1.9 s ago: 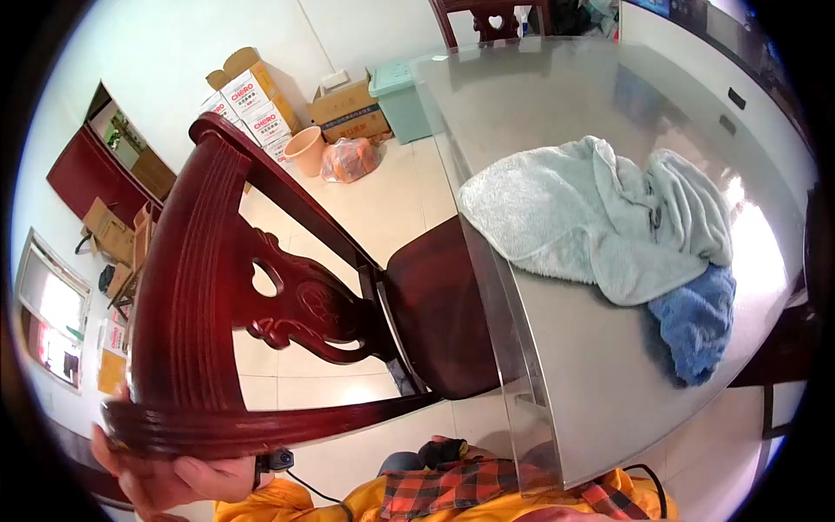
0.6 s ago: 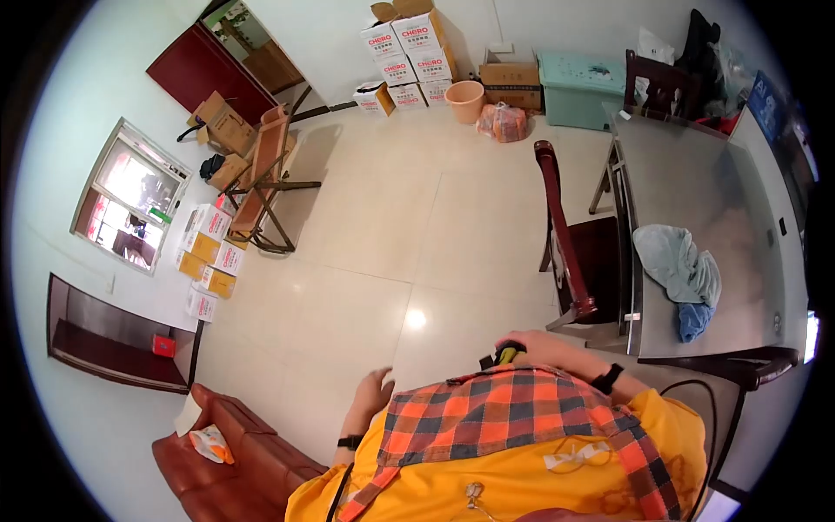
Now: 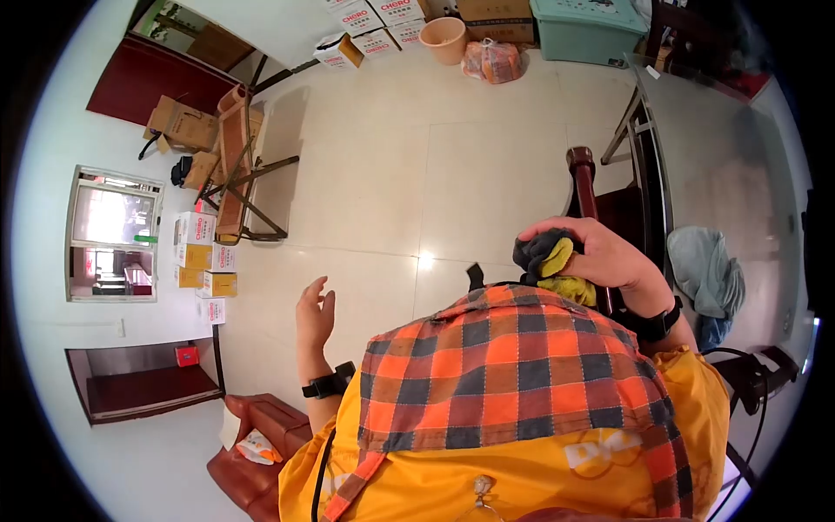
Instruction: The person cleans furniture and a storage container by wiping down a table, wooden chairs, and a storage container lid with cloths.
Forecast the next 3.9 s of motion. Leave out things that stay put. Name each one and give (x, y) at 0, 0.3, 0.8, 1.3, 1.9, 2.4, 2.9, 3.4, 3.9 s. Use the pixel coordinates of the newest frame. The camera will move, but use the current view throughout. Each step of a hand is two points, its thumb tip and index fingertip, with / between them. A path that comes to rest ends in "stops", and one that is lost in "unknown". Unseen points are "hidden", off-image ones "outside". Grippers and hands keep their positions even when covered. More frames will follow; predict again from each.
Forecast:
dark gray and yellow cloth: (551, 261) (510, 163) (523, 86) (553, 45) (523, 13) (561, 32) (697, 102) hidden hidden
clear plastic bag of orange items: (492, 61) (492, 61) (492, 61) (492, 61) (492, 61) (492, 61) (492, 61) (492, 61) (502, 81)
left hand: (331, 289)/(325, 274) (319, 244)/(314, 231) (362, 68)/(363, 60) (415, 50)/(419, 44) (429, 59)/(435, 59) (456, 57)/(459, 60) (496, 60)/(497, 63) (484, 83)/(477, 83) (489, 93)/(481, 90)
right hand: (549, 262)/(525, 236) (514, 172)/(490, 154) (529, 94)/(512, 75) (545, 47)/(544, 43) (515, 12)/(522, 17) (560, 28)/(562, 35) (715, 88)/(724, 98) (686, 96)/(695, 109) (684, 92)/(688, 103)

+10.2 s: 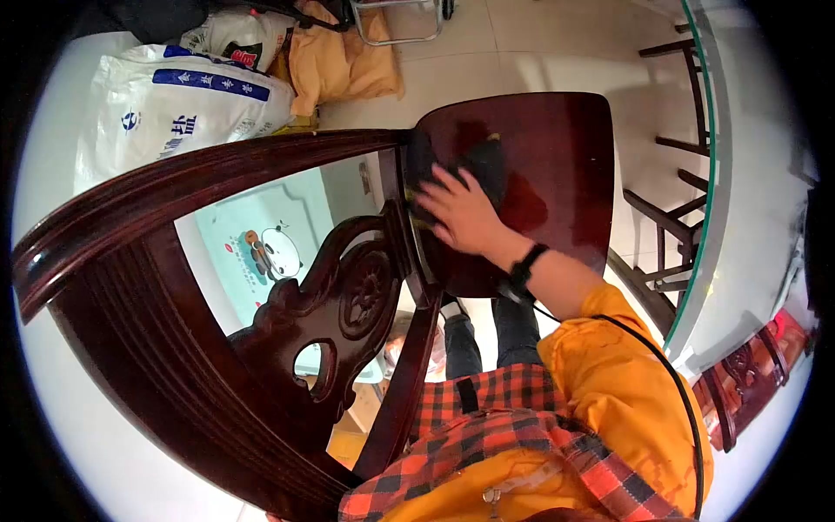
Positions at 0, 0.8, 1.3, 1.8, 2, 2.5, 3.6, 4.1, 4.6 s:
dark gray and yellow cloth: (467, 176) (613, 218) (483, 276) (573, 274) (496, 276) (411, 176) (420, 155) (433, 274) (433, 256)
dark red carved wooden chair: (398, 261) (395, 267) (428, 306) (425, 339) (424, 336) (392, 284) (384, 296) (400, 305) (391, 306)
left hand: (330, 508)/(253, 491) (264, 491)/(235, 470) outside/(243, 494) outside/(255, 496) outside/(257, 498) outside/(249, 493) stops
right hand: (447, 231)/(431, 202) (597, 220)/(613, 222) (470, 302)/(472, 281) (539, 284)/(552, 263) (476, 284)/(477, 259) (420, 204)/(426, 174) (391, 167)/(412, 149) (419, 285)/(434, 265) (408, 295)/(437, 255)

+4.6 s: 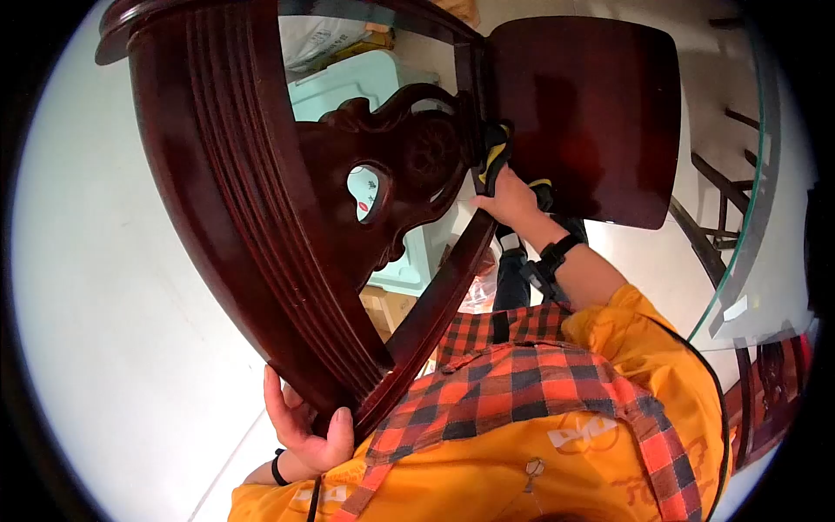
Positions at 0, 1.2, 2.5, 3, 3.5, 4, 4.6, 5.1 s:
dark gray and yellow cloth: (497, 159) (477, 108) (457, 73) (442, 75) (470, 90) (487, 57) (439, 87) (497, 139)
dark red carved wooden chair: (450, 157) (451, 152) (437, 164) (437, 162) (440, 160) (439, 152) (437, 168) (452, 159)
right hand: (470, 194)/(502, 161) (472, 120)/(480, 112) (446, 110)/(448, 108) (449, 106)/(443, 94) (466, 103)/(461, 90) (480, 99)/(470, 85) (427, 106)/(432, 82) (500, 164)/(503, 147)

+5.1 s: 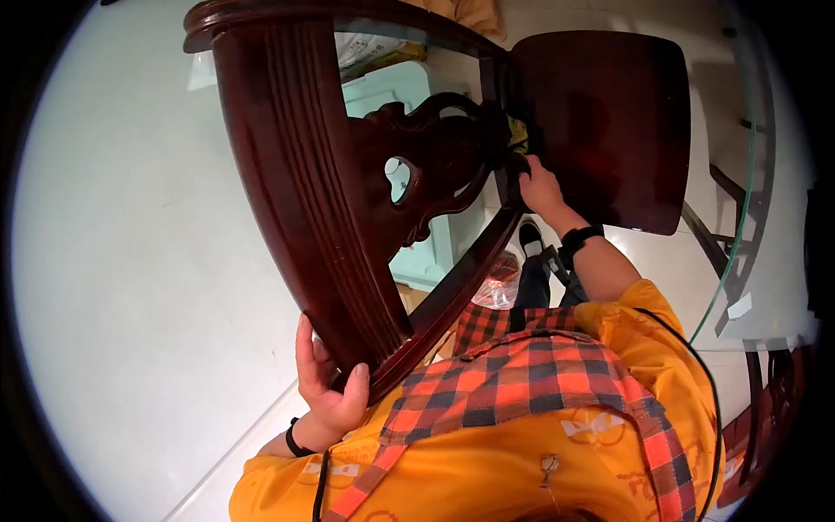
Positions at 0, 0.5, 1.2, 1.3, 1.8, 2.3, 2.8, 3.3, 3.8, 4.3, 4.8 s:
dark gray and yellow cloth: (517, 146) (512, 169) (512, 183) (494, 237) (467, 218) (453, 248) (472, 140) (472, 119) (437, 205) (388, 87) (460, 166)
dark red carved wooden chair: (470, 157) (463, 147) (451, 162) (450, 165) (444, 191) (499, 156) (518, 149) (523, 161) (518, 155) (503, 138) (503, 138)
left hand: (355, 366)/(299, 310) (355, 367)/(294, 309) (355, 367)/(296, 312) (354, 368)/(297, 312) (365, 340)/(321, 286) (414, 287)/(374, 233) (421, 277)/(386, 226) (430, 279)/(393, 234) (427, 277)/(395, 236) (424, 252)/(359, 222) (431, 166)/(388, 133)
right hand: (519, 170)/(522, 154) (515, 190)/(495, 176) (505, 208)/(504, 201) (489, 227)/(487, 224) (478, 235)/(478, 231) (445, 276)/(412, 255) (457, 193)/(451, 165) (440, 72)/(453, 50) (391, 214)/(377, 197) (407, 198)/(415, 191) (425, 64)/(411, 48)

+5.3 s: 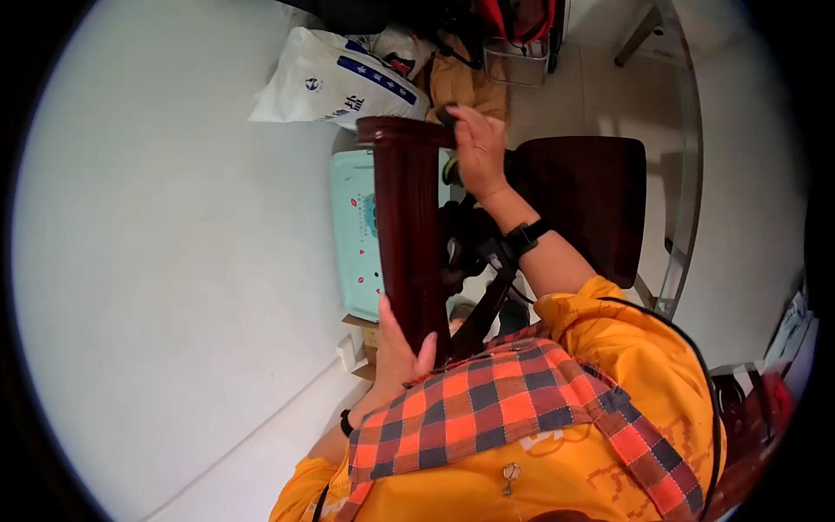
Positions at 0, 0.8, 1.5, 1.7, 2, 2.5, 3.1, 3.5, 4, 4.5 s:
dark gray and yellow cloth: (451, 146) (476, 178) (477, 190) (436, 229) (388, 358) (298, 296) (379, 209) (460, 327) (507, 263) (490, 226)
dark red carved wooden chair: (483, 228) (476, 229) (442, 243) (395, 276) (344, 305) (418, 284) (427, 275) (421, 280) (445, 276) (461, 259)
left hand: (428, 339)/(377, 298) (383, 336)/(385, 314) (407, 334)/(360, 297) (404, 343)/(360, 301) (373, 381)/(332, 340) (289, 292)/(291, 274) (388, 237)/(401, 211) (468, 342)/(459, 324) (509, 268)/(509, 256) (488, 211)/(488, 211)
right hand: (463, 129)/(460, 114) (472, 175)/(476, 157) (481, 167)/(478, 155) (462, 216)/(450, 192) (370, 360)/(368, 304) (398, 314)/(413, 269) (402, 312)/(414, 268) (391, 319)/(407, 274) (399, 319)/(413, 261) (405, 332)/(436, 274)

